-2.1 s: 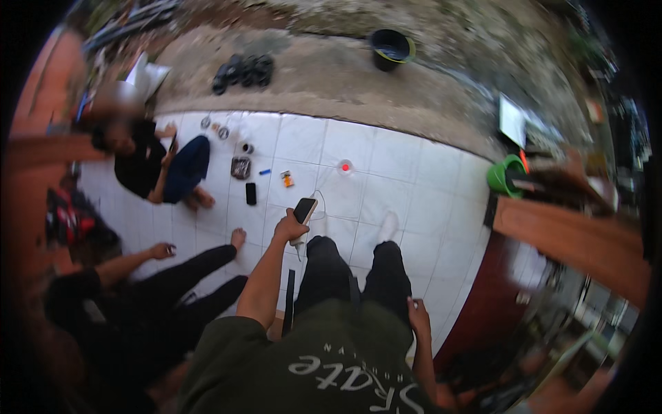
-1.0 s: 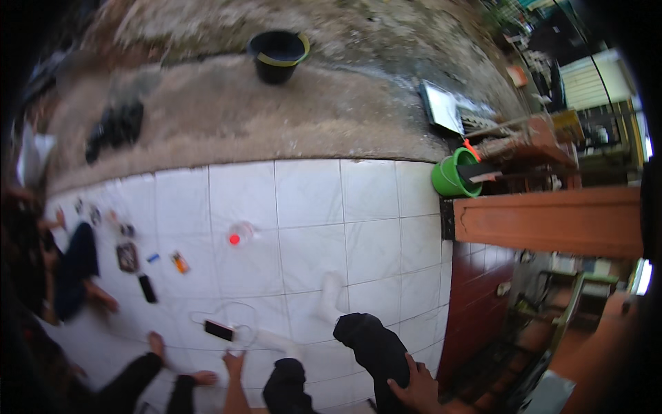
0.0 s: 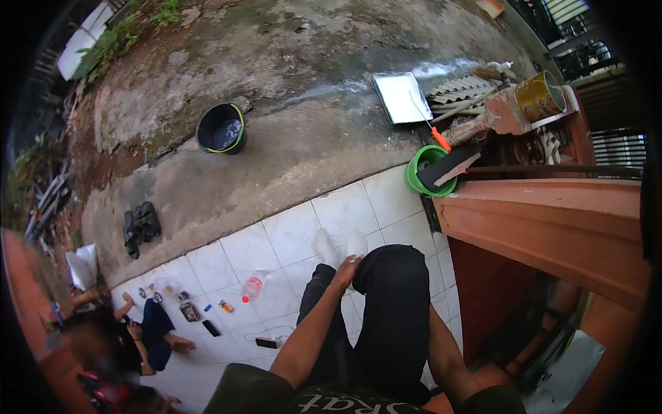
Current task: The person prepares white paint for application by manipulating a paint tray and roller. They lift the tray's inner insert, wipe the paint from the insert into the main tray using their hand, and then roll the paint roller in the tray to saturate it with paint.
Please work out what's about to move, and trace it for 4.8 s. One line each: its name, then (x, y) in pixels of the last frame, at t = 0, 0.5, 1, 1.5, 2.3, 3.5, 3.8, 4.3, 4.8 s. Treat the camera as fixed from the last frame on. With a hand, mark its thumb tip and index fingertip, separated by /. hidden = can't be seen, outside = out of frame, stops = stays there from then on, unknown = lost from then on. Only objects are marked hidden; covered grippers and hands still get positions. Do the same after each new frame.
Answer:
left hand: (360, 255)/(359, 255) (358, 236)/(362, 239) (365, 253)/(368, 251) (353, 244)/(358, 245) (350, 259)/(353, 255) (375, 244)/(373, 244) (354, 232)/(358, 230) (317, 316)/(317, 321) (307, 270)/(318, 272)
right hand: (411, 267)/(404, 269) (399, 253)/(395, 256) (401, 246)/(398, 249) (395, 247)/(388, 250) (386, 262)/(385, 260) (403, 244)/(399, 244) (456, 246)/(452, 247) (433, 260)/(432, 258) (437, 232)/(443, 246)

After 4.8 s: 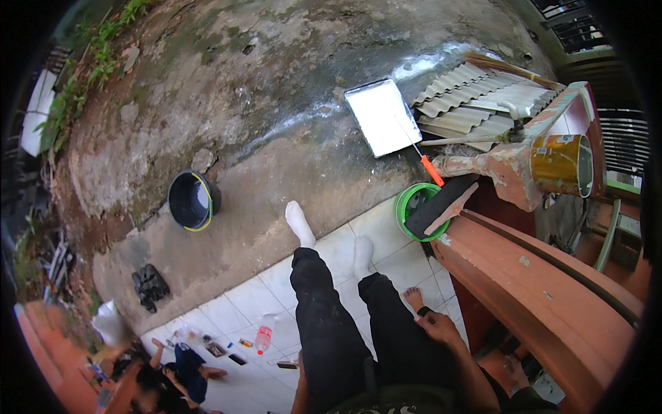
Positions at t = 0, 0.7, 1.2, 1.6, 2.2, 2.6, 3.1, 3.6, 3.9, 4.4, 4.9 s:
paint roller with orange handle: (417, 148) (417, 148) (417, 148) (415, 147) (407, 143) (410, 153) (406, 157) (397, 165) (390, 167) (389, 159) (387, 144)
left hand: (303, 349)/(314, 345) (249, 301)/(233, 306) (269, 235)/(260, 235) (346, 140)/(353, 129) (343, 123)/(351, 114) (361, 146)/(374, 138) (380, 162)/(386, 160) (359, 152)/(371, 152) (358, 148)/(369, 146) stops
right hand: (418, 320)/(425, 324) (362, 343)/(374, 359) (416, 225)/(419, 232) (418, 161)/(421, 153) (415, 159)/(418, 156) (419, 176)/(422, 172) (416, 196)/(421, 184) (407, 222)/(419, 204) (395, 227)/(408, 211) (389, 211)/(406, 199) (394, 192)/(406, 172)

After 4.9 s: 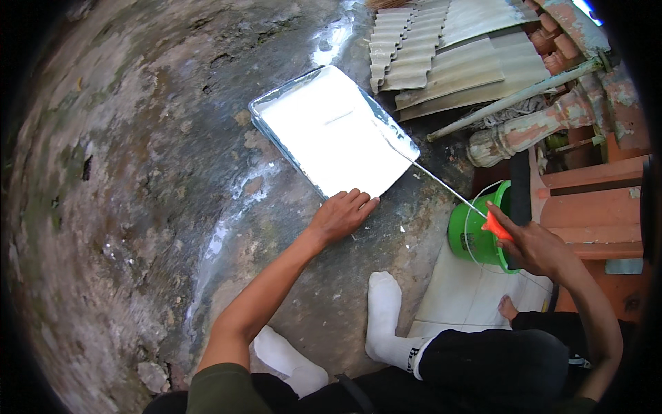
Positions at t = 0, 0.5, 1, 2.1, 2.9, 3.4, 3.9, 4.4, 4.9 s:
paint roller with orange handle: (428, 174) (451, 205) (427, 185) (419, 173) (423, 178) (406, 157) (450, 156) (470, 145) (480, 159)
left hand: (363, 211)/(375, 199) (378, 220)/(374, 206) (313, 161)/(286, 156) (307, 167)/(288, 160) (307, 165)/(290, 158) (326, 188)/(302, 184) (350, 201)/(337, 199) (343, 180)/(322, 179) (342, 168)/(331, 159)
right hand: (505, 251)/(497, 204) (547, 302)/(557, 287) (520, 261)/(519, 237) (517, 247)/(509, 215) (518, 251)/(507, 215) (480, 215)/(468, 181) (514, 230)/(510, 200) (523, 232)/(521, 204) (517, 235)/(514, 209)

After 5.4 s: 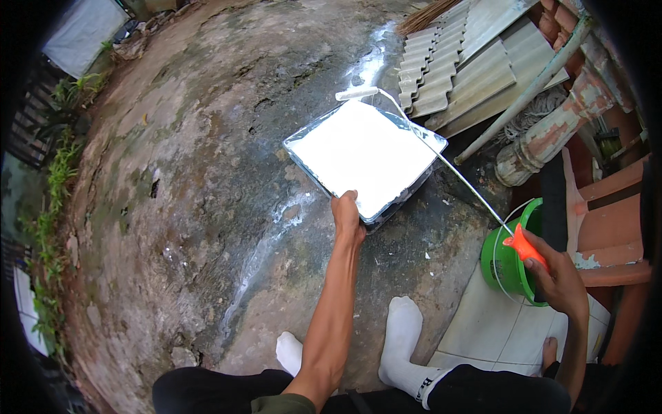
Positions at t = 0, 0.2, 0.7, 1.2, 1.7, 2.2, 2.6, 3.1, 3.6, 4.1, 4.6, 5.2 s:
paint roller with orange handle: (458, 175) (460, 170) (455, 159) (451, 142) (458, 127) (460, 113) (468, 99) (473, 88) (483, 92) (505, 186) (450, 203) (438, 238)
blue paint tray insert coated in white paint: (365, 158) (364, 160) (364, 160) (375, 154) (370, 145) (361, 139) (362, 133) (358, 118) (366, 112) (372, 146) (378, 163) (348, 155)
left hand: (356, 191)/(359, 186) (353, 193)/(356, 188) (358, 196)/(362, 190) (377, 190)/(378, 179) (377, 176)/(379, 163) (365, 151)/(376, 146) (367, 145)/(382, 141) (366, 149)/(381, 136) (379, 155)/(393, 136) (403, 198)/(369, 171) (366, 219)/(360, 194) (340, 211)/(333, 187)
right hand: (528, 259)/(526, 230) (531, 260)/(528, 235) (527, 255)/(528, 232) (527, 249)/(527, 225) (540, 244)/(539, 216) (550, 241)/(549, 208) (561, 242)/(561, 207) (572, 239)/(569, 202) (577, 248)/(576, 213) (579, 291)/(581, 250) (531, 303)/(530, 264) (516, 352)/(519, 319)

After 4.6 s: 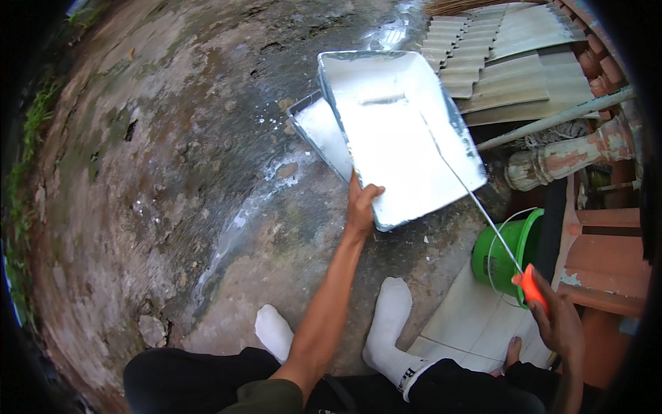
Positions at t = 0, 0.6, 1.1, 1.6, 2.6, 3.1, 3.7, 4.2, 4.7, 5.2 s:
paint roller with orange handle: (472, 195) (448, 226) (441, 223) (438, 225) (441, 225) (456, 223) (455, 228) (458, 209) (457, 195) (448, 221)
blue paint tray insert coated in white paint: (399, 135) (366, 119) (362, 120) (357, 110) (361, 89) (379, 106) (379, 105) (382, 100) stops
left hand: (377, 192)/(371, 163) (348, 179)/(341, 150) (341, 180)/(335, 153) (343, 173)/(333, 149) (336, 136)/(336, 128) (370, 141)/(354, 135) (353, 129)/(342, 127) (361, 129)/(350, 132) (361, 125)/(348, 127) (362, 125)/(346, 125)
right hand: (533, 307)/(536, 270) (510, 350)/(514, 319) (486, 333)/(494, 303) (482, 339)/(489, 320) (472, 330)/(479, 314) (486, 336)/(496, 318) (485, 337)/(497, 310) (487, 310)/(498, 283) (487, 297)/(500, 266) (464, 335)/(478, 315)

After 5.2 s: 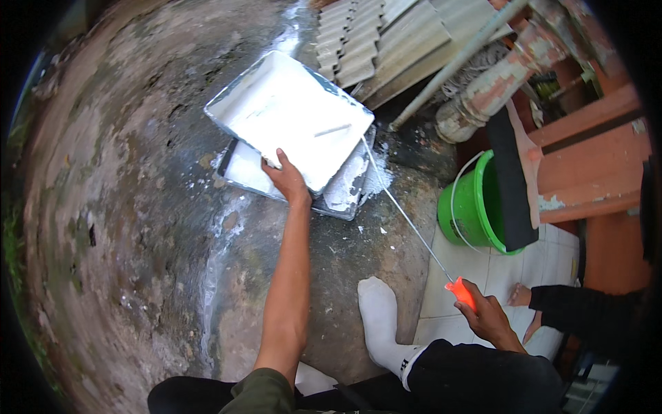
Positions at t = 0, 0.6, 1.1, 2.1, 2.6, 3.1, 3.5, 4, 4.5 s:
paint roller with orange handle: (396, 205) (382, 205) (391, 193) (351, 205) (388, 196) (413, 195) (401, 204) (408, 184) (407, 176)
blue paint tray insert coated in white paint: (290, 118) (273, 113) (182, 105) (191, 114) (239, 120) (261, 128) (297, 125) (303, 120) (303, 121)
left hand: (277, 151)/(266, 156) (233, 142)/(237, 138) (148, 146)/(161, 136) (163, 162)/(171, 153) (207, 161)/(218, 155) (234, 162)/(228, 165) (276, 160)/(265, 160) (293, 161)/(270, 158) (293, 153)/(270, 156)
right hand: (458, 306)/(464, 281) (449, 310)/(456, 286) (449, 297)/(454, 276) (399, 252)/(398, 229) (434, 288)/(440, 267) (465, 308)/(474, 280) (477, 306)/(481, 273) (485, 270)/(487, 238) (477, 255)/(477, 223)

